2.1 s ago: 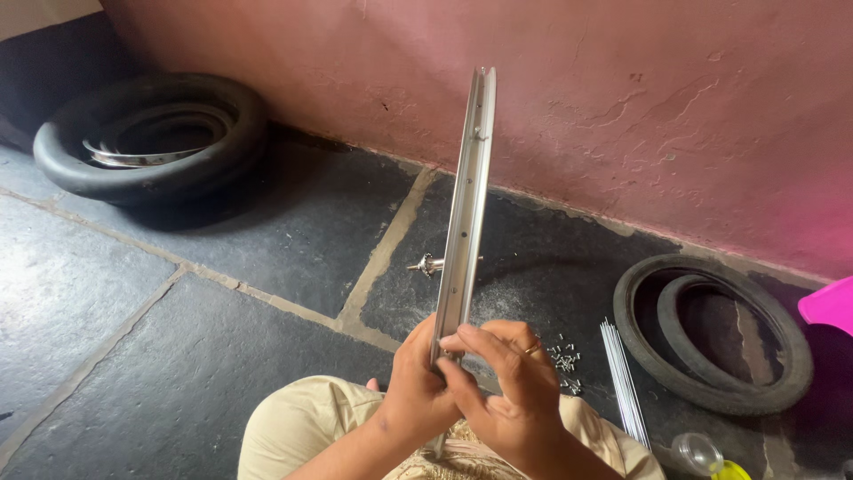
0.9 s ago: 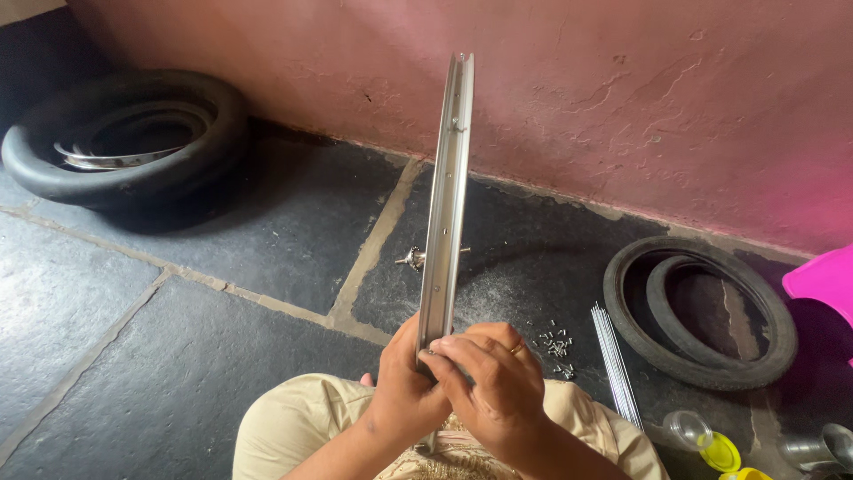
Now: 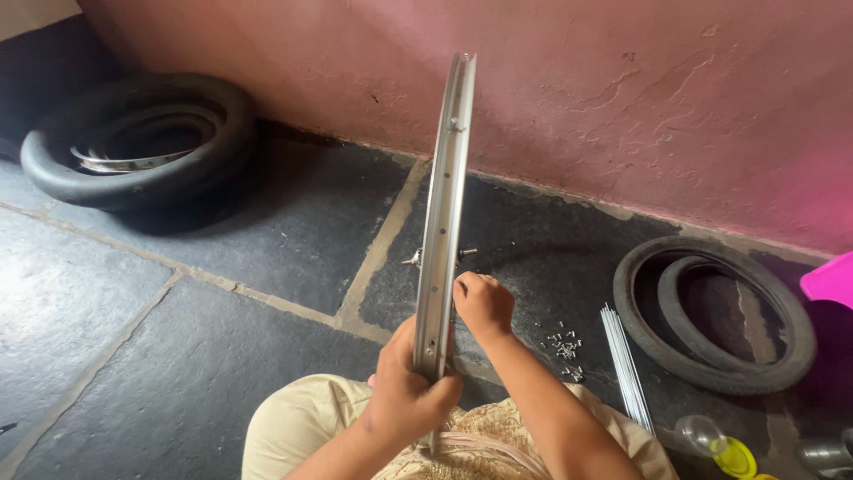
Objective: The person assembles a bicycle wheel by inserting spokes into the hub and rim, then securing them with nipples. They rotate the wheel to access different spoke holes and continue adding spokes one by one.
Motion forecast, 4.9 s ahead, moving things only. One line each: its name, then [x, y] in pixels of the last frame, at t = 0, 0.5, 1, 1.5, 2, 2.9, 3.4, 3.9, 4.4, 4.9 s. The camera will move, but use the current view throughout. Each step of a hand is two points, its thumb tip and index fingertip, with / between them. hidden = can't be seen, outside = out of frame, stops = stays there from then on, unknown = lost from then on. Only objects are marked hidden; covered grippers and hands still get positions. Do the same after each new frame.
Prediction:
silver bicycle wheel rim with hub: [441, 240] [444, 228] [457, 214] [465, 245] [458, 243] [463, 244] [464, 228] [476, 204] [478, 212] [472, 225]
thin metal spoke: hidden [458, 339] [469, 302] [501, 328] hidden hidden hidden hidden hidden hidden
left hand: [444, 373]/[444, 339] [451, 327]/[453, 287] [450, 334]/[443, 310] [487, 303]/[465, 274] [489, 352]/[456, 335] [480, 353]/[455, 319] [470, 351]/[471, 318] [482, 316]/[483, 291] [481, 320]/[476, 301] [473, 338]/[476, 307]
right hand: [456, 280]/[462, 285] [457, 281]/[465, 287] [463, 307]/[459, 306] [498, 310]/[493, 319] [464, 280]/[459, 287] [465, 291]/[452, 295] [556, 328]/[560, 318] [576, 342]/[584, 342] [581, 316]/[585, 317] [485, 322]/[482, 307]

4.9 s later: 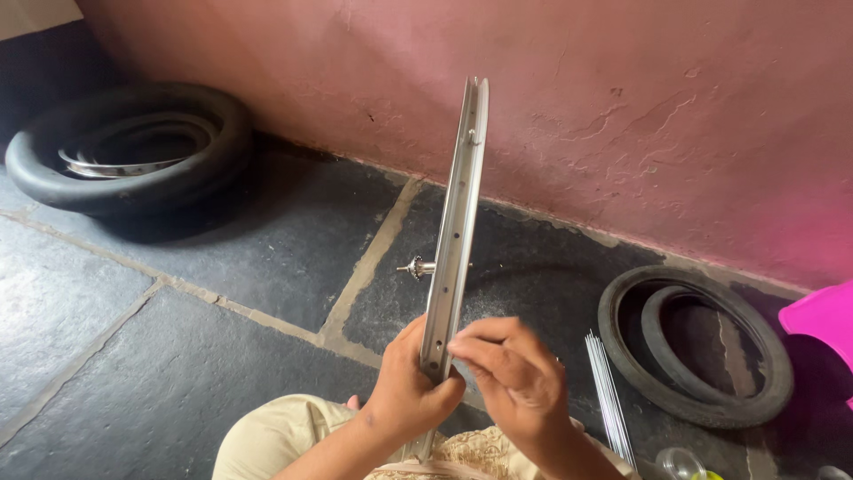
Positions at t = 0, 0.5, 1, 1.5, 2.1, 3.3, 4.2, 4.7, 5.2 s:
silver bicycle wheel rim with hub: [452, 256] [443, 262] [444, 267] [445, 262] [444, 265] [431, 265] [435, 233] [448, 251] [440, 282]
thin metal spoke: hidden hidden hidden hidden hidden hidden [446, 328] [466, 336] hidden
small metal spoke nipple: [449, 348] [426, 356] [428, 365] [431, 370] [425, 366] [405, 392] hidden hidden hidden
left hand: [448, 375]/[453, 342] [447, 376]/[449, 348] [455, 375]/[452, 347] [454, 375]/[453, 348] [455, 385]/[452, 361] [420, 407]/[427, 377] [432, 337]/[413, 299] [450, 345]/[440, 321] [457, 390]/[435, 369]
right hand: [460, 361]/[457, 346] [435, 364]/[455, 347] [418, 377]/[443, 347] [416, 379]/[432, 358] [419, 383]/[422, 365] [472, 303]/[472, 298] [442, 329]/[442, 325] [467, 350]/[463, 359] [453, 325]/[440, 323]

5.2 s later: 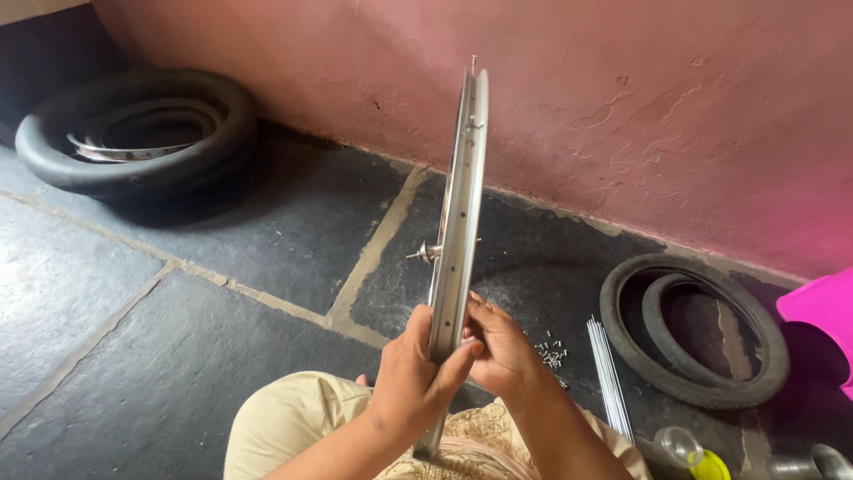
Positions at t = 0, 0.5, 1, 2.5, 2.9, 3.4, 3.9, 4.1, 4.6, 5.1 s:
silver bicycle wheel rim with hub: [457, 247] [446, 249] [451, 247] [453, 213] [452, 212] [457, 208] [469, 208] [470, 209] [459, 215] [449, 225]
left hand: [474, 346]/[452, 329] [470, 349]/[445, 332] [469, 351]/[448, 329] [455, 350]/[464, 295] [457, 348]/[465, 294] [462, 340]/[468, 284] [473, 323]/[480, 273] [475, 320]/[484, 272] [461, 332]/[471, 287] [451, 335]/[453, 284]
right hand: [466, 295]/[453, 292] [450, 287]/[443, 296] [457, 292]/[448, 300] [548, 375]/[541, 382] [574, 340]/[568, 328] [558, 355]/[565, 341] [577, 341]/[574, 336] [582, 341]/[583, 344] [546, 326]/[550, 313] [442, 314]/[446, 301]

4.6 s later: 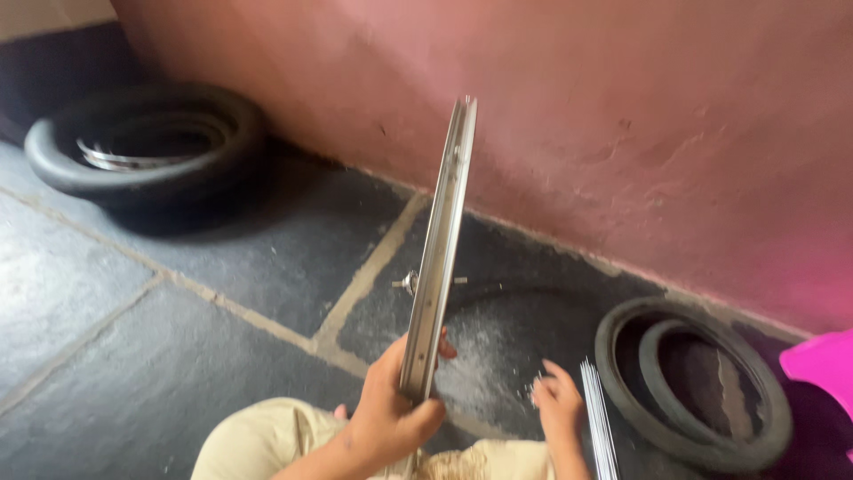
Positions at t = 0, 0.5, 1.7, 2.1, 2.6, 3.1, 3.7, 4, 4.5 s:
silver bicycle wheel rim with hub: [436, 267] [424, 277] [421, 289] [422, 288] [442, 263] [456, 275] [451, 271] [446, 278] [447, 281]
left hand: [430, 397]/[443, 347] [418, 399]/[424, 341] [432, 417]/[426, 380] [414, 417]/[423, 375] [467, 326]/[463, 297] [484, 350]/[475, 322] [479, 351]/[473, 316] [468, 339]/[462, 311] [462, 333]/[456, 308]
right hand: [534, 379]/[540, 365] [405, 380]/[409, 368] [384, 414]/[381, 397] [470, 390]/[472, 373] [467, 433]/[443, 422] outside/[451, 431] [460, 479]/[447, 436] [549, 448]/[544, 427] outside

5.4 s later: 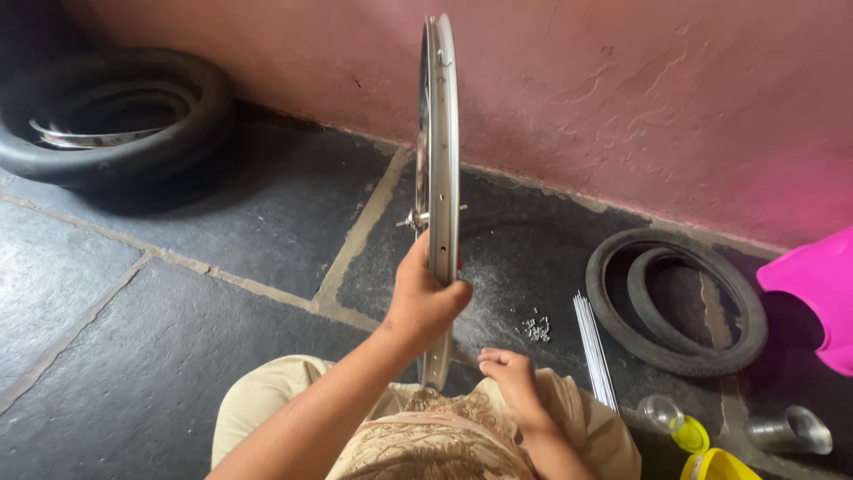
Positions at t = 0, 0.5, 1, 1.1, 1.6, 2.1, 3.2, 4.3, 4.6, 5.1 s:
silver bicycle wheel rim with hub: [440, 207] [449, 232] [453, 230] [453, 227] [451, 224] [448, 222] [448, 229] [441, 228] [412, 225] [407, 227]
small metal spoke nipple: hidden [493, 324] [500, 276] [471, 270] [454, 263] [459, 269] [452, 284] [440, 293] [406, 291] [398, 293]
left hand: [465, 285]/[458, 258] [479, 295]/[475, 241] [488, 295]/[476, 260] [493, 289]/[479, 260] [495, 291]/[481, 258] [491, 294]/[479, 258] [489, 308]/[474, 270] [473, 322]/[460, 274] [429, 328]/[435, 274] [421, 326]/[432, 274]
right hand: [479, 361]/[477, 354] [506, 331]/[499, 324] [496, 285]/[511, 267] [480, 279]/[485, 264] [472, 279]/[460, 260] [456, 282]/[468, 250] [448, 291]/[456, 280] [439, 304]/[455, 295] [486, 245]/[488, 240] [429, 251]/[434, 263]

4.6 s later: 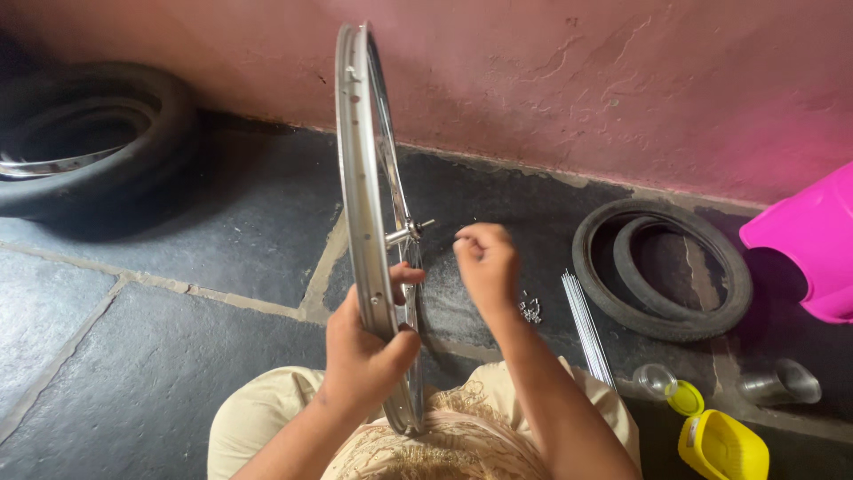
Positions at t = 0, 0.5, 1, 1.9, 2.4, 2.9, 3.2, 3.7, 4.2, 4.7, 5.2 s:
silver bicycle wheel rim with hub: [376, 229] [371, 232] [399, 194] [411, 238] [389, 234] [381, 238] [389, 232] [400, 204] [413, 189] [412, 197] [412, 188]
thin metal spoke: hidden hidden [434, 292] hidden hidden hidden [419, 264] hidden hidden hidden hidden
left hand: [404, 333]/[405, 277] [396, 331]/[403, 277] [407, 267]/[378, 216] [433, 306]/[409, 286] [416, 314]/[390, 298] [399, 329]/[374, 281] [403, 330]/[403, 284] [416, 295]/[411, 262] [427, 279]/[424, 245] [429, 289]/[424, 253] [431, 288]/[427, 253]
right hand: [460, 238]/[461, 233] [408, 248]/[415, 259] [431, 291]/[423, 294] [453, 277]/[443, 282] [422, 259]/[411, 264] [410, 262]/[397, 269] [430, 290]/[421, 297] [546, 324]/[547, 315] [539, 313]/[543, 313] stops

